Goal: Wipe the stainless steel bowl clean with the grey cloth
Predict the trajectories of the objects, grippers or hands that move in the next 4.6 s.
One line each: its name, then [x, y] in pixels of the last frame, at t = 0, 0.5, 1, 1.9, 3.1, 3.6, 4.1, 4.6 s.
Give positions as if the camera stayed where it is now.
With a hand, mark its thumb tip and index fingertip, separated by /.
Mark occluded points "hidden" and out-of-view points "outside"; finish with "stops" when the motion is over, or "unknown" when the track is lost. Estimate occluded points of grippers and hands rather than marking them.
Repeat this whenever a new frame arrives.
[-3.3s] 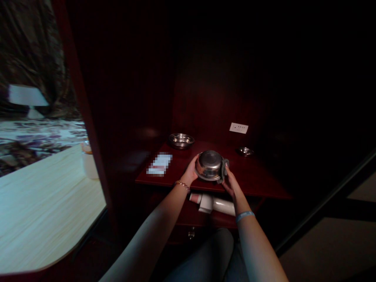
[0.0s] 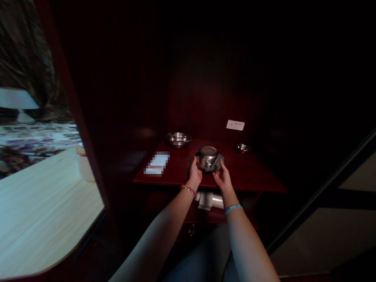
left hand: [196, 157]/[200, 156] [209, 157]/[210, 156] [202, 155]/[205, 155] [198, 156]/[201, 156] [213, 161]/[213, 159] [208, 157]/[211, 158] [199, 156]/[202, 155] [196, 158]/[199, 156]

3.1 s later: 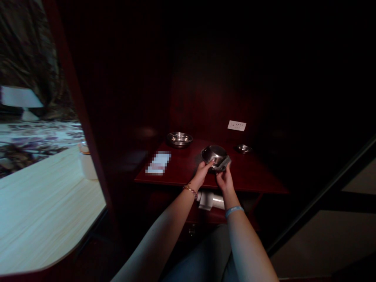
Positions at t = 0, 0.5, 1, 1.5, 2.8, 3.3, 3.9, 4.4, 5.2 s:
left hand: [214, 161]/[214, 159] [209, 158]/[212, 159] [201, 156]/[203, 155] [197, 158]/[201, 156] [198, 158]/[204, 156] [197, 158]/[204, 156] [197, 159]/[203, 156] [197, 158]/[204, 156] [215, 163]/[215, 160]

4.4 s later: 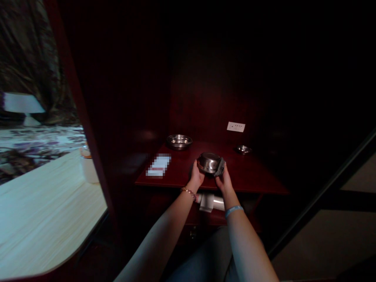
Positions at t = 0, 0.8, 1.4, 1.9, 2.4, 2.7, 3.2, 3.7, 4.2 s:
left hand: [197, 160]/[204, 157] [214, 164]/[214, 161] [201, 157]/[205, 156] [204, 157]/[207, 155] [209, 160]/[210, 159] [202, 157]/[206, 157] [199, 157]/[206, 155] [212, 161]/[210, 156] [207, 159]/[208, 156]

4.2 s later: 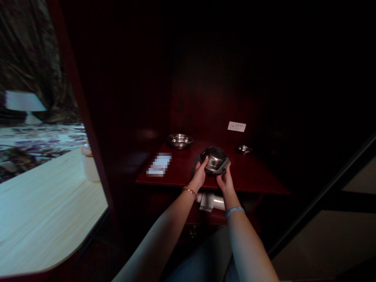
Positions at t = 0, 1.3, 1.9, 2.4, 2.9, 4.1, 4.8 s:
left hand: [208, 158]/[208, 155] [211, 160]/[211, 156] [206, 157]/[209, 156] [200, 155]/[208, 154] [206, 157]/[210, 155] [201, 156]/[207, 155] [209, 159]/[212, 156]

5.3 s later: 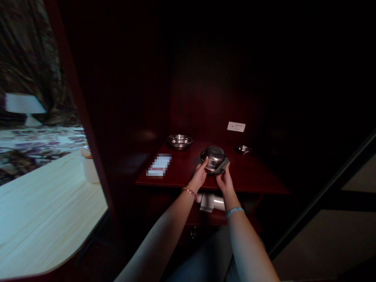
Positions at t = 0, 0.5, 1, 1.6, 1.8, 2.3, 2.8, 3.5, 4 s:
left hand: [208, 158]/[211, 158] [202, 156]/[208, 155] [202, 157]/[207, 156] [212, 161]/[212, 158] [208, 159]/[211, 158] [202, 157]/[207, 156] [201, 157]/[206, 155] [208, 160]/[210, 158] [205, 159]/[206, 156]

